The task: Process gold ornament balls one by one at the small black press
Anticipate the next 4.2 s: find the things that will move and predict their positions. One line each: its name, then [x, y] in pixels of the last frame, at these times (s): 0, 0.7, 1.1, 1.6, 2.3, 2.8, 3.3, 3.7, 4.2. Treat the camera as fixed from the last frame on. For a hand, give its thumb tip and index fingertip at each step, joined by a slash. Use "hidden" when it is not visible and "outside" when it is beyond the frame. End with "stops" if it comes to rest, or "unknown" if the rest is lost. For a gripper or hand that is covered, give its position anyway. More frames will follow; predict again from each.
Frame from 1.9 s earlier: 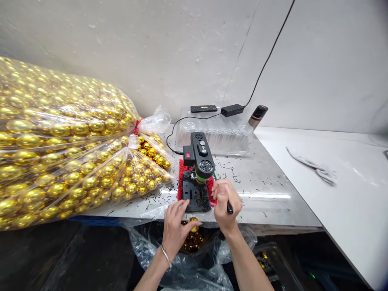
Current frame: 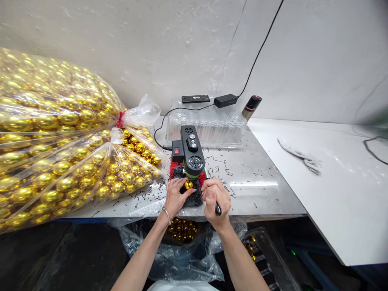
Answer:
black press lever handle: [218, 209] [213, 212] [220, 207] [218, 208] [221, 204] [221, 206] [212, 211] [212, 212] [207, 210]
gold ornament ball: [189, 185] [189, 186] [189, 214] hidden hidden hidden hidden hidden hidden
gold ornament ball: hidden hidden hidden hidden [181, 183] [188, 185] stops
left hand: [193, 187]/[190, 180] [194, 188]/[191, 181] [198, 221]/[192, 204] [160, 161]/[160, 160] [185, 184]/[182, 178] [191, 188]/[189, 181] stops
right hand: [210, 191]/[203, 201] [210, 196]/[203, 204] [212, 186]/[206, 201] [210, 188]/[206, 203] [213, 184]/[208, 199] [212, 187]/[206, 200] [207, 198]/[200, 204] [208, 200]/[200, 204] [204, 200]/[198, 204]

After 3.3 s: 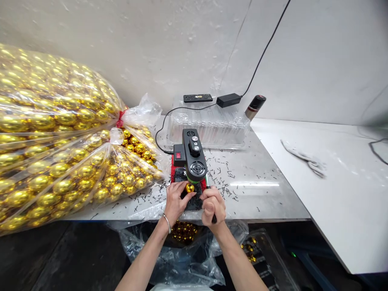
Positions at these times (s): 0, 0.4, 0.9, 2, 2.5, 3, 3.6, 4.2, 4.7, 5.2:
black press lever handle: [214, 217] [214, 218] [208, 216] [221, 213] [219, 214] [220, 215] [219, 216] [219, 216] [214, 217] [210, 216]
gold ornament ball: hidden hidden hidden hidden hidden [175, 186] [188, 189] stops
left hand: [192, 191]/[190, 183] [192, 190]/[190, 184] [192, 191]/[190, 183] [148, 158]/[150, 156] [151, 157]/[154, 152] [181, 188]/[179, 179] [192, 192]/[190, 184] stops
right hand: [209, 204]/[202, 209] [210, 205]/[202, 209] [206, 205]/[200, 209] [212, 194]/[207, 208] [212, 195]/[206, 208] [212, 195]/[207, 209] [212, 197]/[206, 210] [210, 198]/[205, 209] [208, 202]/[201, 209] [207, 205]/[200, 208]

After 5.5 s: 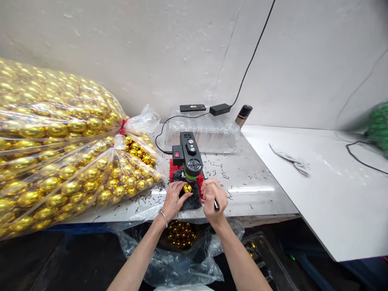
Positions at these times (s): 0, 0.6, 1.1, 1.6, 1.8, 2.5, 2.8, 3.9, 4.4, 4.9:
black press lever handle: [216, 205] [215, 205] [214, 206] [215, 206] [214, 207] [210, 210] [206, 211] [214, 205] stops
gold ornament ball: hidden hidden hidden [180, 190] [183, 188] [188, 188] [188, 189] hidden hidden hidden
left hand: [190, 192]/[188, 185] [175, 205]/[175, 193] [150, 158]/[151, 156] [183, 193]/[181, 185] [185, 191]/[184, 183] [191, 192]/[188, 185] [191, 193]/[188, 185] [154, 158]/[153, 158] unknown
right hand: [209, 189]/[203, 200] [207, 188]/[203, 201] [208, 189]/[203, 202] [207, 190]/[202, 202] [207, 190]/[202, 202] [205, 198]/[199, 203] [203, 200]/[197, 204] [207, 190]/[202, 201] stops

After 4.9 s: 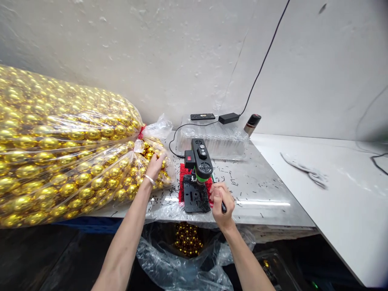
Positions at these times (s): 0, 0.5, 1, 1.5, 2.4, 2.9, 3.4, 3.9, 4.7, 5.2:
black press lever handle: [223, 207] [223, 207] [224, 207] [226, 205] [225, 206] [219, 211] [216, 211] [227, 203] stops
gold ornament ball: hidden [177, 193] [183, 192] [193, 192] [197, 192] [197, 192] [197, 192] [197, 237] hidden hidden
gold ornament ball: hidden [170, 204] [178, 204] hidden hidden hidden hidden hidden [185, 200] [192, 190]
right hand: [217, 192]/[212, 202] [217, 192]/[212, 203] [217, 192]/[213, 203] [218, 188]/[214, 200] [217, 191]/[213, 202] [215, 199]/[210, 205] [214, 200]/[208, 206] [219, 185]/[215, 198] [218, 188]/[214, 200] [218, 189]/[214, 199]

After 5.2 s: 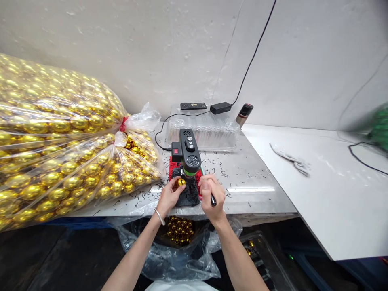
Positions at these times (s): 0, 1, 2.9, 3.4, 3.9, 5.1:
black press lever handle: [213, 200] [207, 206] [212, 200] [211, 200] [212, 201] [216, 195]
gold ornament ball: hidden hidden hidden hidden [150, 157] [185, 186]
right hand: [205, 184]/[201, 195] [204, 193]/[198, 200] [206, 185]/[201, 196] [205, 185]/[201, 197] [205, 185]/[201, 197] [207, 180]/[202, 190]

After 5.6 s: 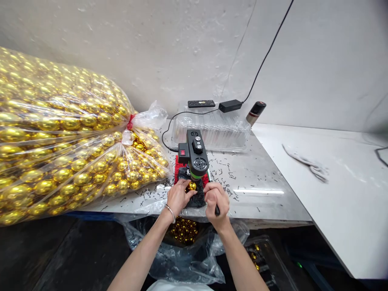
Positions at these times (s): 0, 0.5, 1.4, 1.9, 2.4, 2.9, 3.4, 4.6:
black press lever handle: [217, 210] [213, 210] [223, 203] [222, 204] [223, 204] [223, 204] [222, 204] [209, 210]
gold ornament ball: hidden hidden [175, 244] [177, 190] [184, 185] [178, 184] [189, 185] [193, 187]
left hand: [195, 190]/[192, 182] [194, 190]/[191, 183] [183, 227]/[185, 232] [184, 191]/[183, 186] [186, 185]/[185, 182] [175, 182]/[178, 182] [192, 186]/[189, 181] [193, 190]/[191, 182]
right hand: [211, 194]/[206, 203] [209, 199]/[203, 203] [215, 184]/[210, 198] [215, 186]/[210, 199] [214, 185]/[210, 198] [215, 186]/[210, 199] [214, 187]/[208, 198] [206, 199]/[201, 203]

